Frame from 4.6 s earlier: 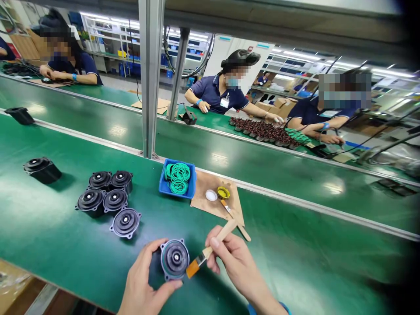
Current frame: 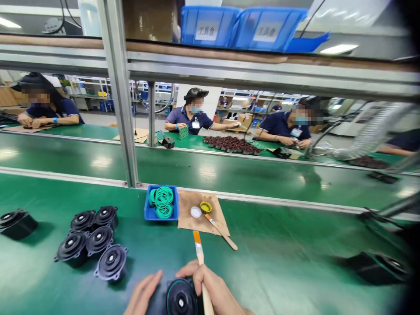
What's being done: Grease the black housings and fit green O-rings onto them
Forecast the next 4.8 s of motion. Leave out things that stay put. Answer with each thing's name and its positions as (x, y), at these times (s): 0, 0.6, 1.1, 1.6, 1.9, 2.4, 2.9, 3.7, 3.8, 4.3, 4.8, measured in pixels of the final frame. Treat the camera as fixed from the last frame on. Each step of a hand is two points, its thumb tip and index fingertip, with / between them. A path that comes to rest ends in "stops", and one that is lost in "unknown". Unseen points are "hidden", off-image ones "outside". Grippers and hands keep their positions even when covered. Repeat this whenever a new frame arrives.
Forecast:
wooden-handled grease brush: (202, 271) (306, 220) (204, 193) (166, 187) (170, 231) (178, 270) (192, 275) (193, 265) (190, 271) (187, 268) (184, 258)
black round housing: (181, 298) (277, 217) (286, 221) stops
black round housing: (112, 263) hidden hidden hidden (156, 290) (152, 288) (156, 289) (155, 293) (155, 294) (156, 299) (155, 304)
green O-ring: hidden hidden hidden hidden (155, 267) (153, 290) (157, 291) (157, 292) (157, 292) (158, 298) (157, 303)
right hand: outside/(200, 295) (269, 208)/(290, 215) (192, 199)/(194, 202) (157, 195)/(160, 195) (156, 243)/(168, 242) outside/(166, 286) (175, 304)/(170, 308) (191, 244)/(187, 272) (184, 251)/(187, 275) (175, 258)/(184, 277) (174, 254)/(177, 276)

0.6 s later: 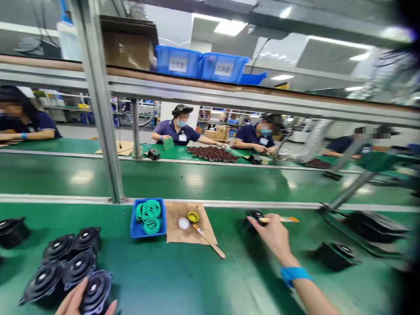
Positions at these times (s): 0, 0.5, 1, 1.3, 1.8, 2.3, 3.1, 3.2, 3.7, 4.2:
wooden-handled grease brush: (278, 220) (190, 204) (154, 200) (158, 247) (168, 288) (182, 292) (183, 279) (180, 286) (176, 284) (173, 273)
black round housing: hidden hidden hidden outside (141, 314) outside outside outside outside outside
green O-ring: hidden hidden hidden (144, 288) outside outside outside outside outside outside
right hand: (249, 212)/(266, 217) (180, 210)/(182, 213) (145, 210)/(148, 210) (144, 262)/(157, 259) outside/(156, 309) outside (179, 256)/(178, 288) (172, 265)/(177, 293) (164, 274)/(174, 296) (163, 270)/(168, 295)

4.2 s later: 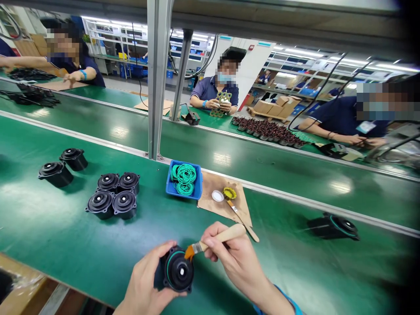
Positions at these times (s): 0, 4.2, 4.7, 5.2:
wooden-handled grease brush: (215, 241) hidden (261, 228) (236, 253)
black round housing: (177, 270) hidden hidden (202, 275)
green O-ring: (178, 269) hidden hidden (211, 282)

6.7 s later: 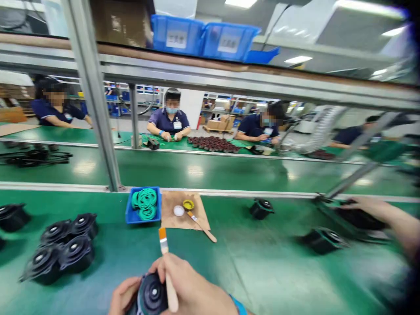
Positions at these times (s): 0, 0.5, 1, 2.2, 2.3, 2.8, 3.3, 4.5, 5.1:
wooden-handled grease brush: (168, 270) (219, 209) (263, 189) (146, 240) (149, 242) (155, 268) (161, 246) (165, 252) (166, 268)
black round housing: (150, 296) (207, 220) (249, 209) (242, 213) stops
black round housing: (76, 254) (76, 254) (77, 253) (126, 284) (123, 286) (127, 282) (127, 286) (128, 295) (133, 302)
green O-ring: (152, 295) (208, 219) hidden (245, 208) stops
green O-ring: hidden hidden hidden (123, 281) (124, 284) (128, 284) (127, 284) (129, 294) (137, 301)
right hand: outside/(163, 283) (205, 226)/(208, 216) (246, 201)/(247, 199) (133, 259)/(142, 255) (130, 266)/(143, 260) (144, 296)/(138, 299) (164, 254)/(150, 253) (151, 253)/(158, 282) (147, 270)/(146, 282)

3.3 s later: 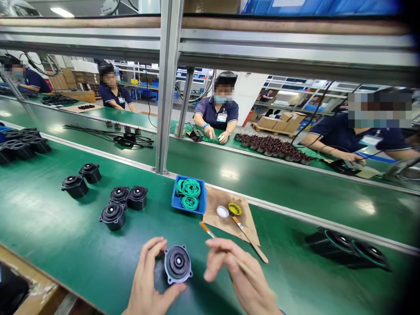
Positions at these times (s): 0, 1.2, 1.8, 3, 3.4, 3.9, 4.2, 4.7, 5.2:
wooden-handled grease brush: (220, 244) (217, 250) (224, 268) (206, 301) (222, 284) (298, 238) (363, 251) (193, 181) (200, 178)
black round housing: (177, 263) (180, 274) (184, 282) (182, 279) (190, 289) (265, 234) (322, 246) (332, 253) (332, 253)
black round housing: (113, 215) (113, 215) (113, 215) (113, 215) (113, 215) (113, 215) (113, 215) (174, 263) (176, 263)
green O-ring: (177, 262) (181, 273) (188, 283) (185, 279) (191, 288) (269, 232) (295, 239) (342, 250) (342, 250)
left hand: (178, 278)/(165, 244) (192, 296)/(177, 257) (180, 284)/(181, 266) (190, 299)/(180, 262) outside/(179, 256) unknown
right hand: (226, 254)/(205, 245) (205, 245)/(206, 274) (203, 261)/(199, 271) outside outside/(213, 295) (259, 239)/(282, 242) (317, 236)/(346, 249) (185, 189)/(188, 185) (190, 186)/(191, 186)

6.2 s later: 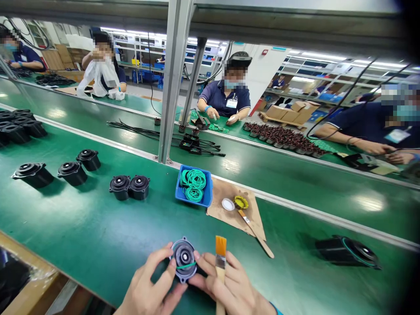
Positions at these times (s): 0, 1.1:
wooden-handled grease brush: (220, 273) (226, 261)
left hand: (173, 277)/(179, 266) (184, 272)/(177, 248)
right hand: (214, 283)/(192, 274) (216, 248)/(219, 263)

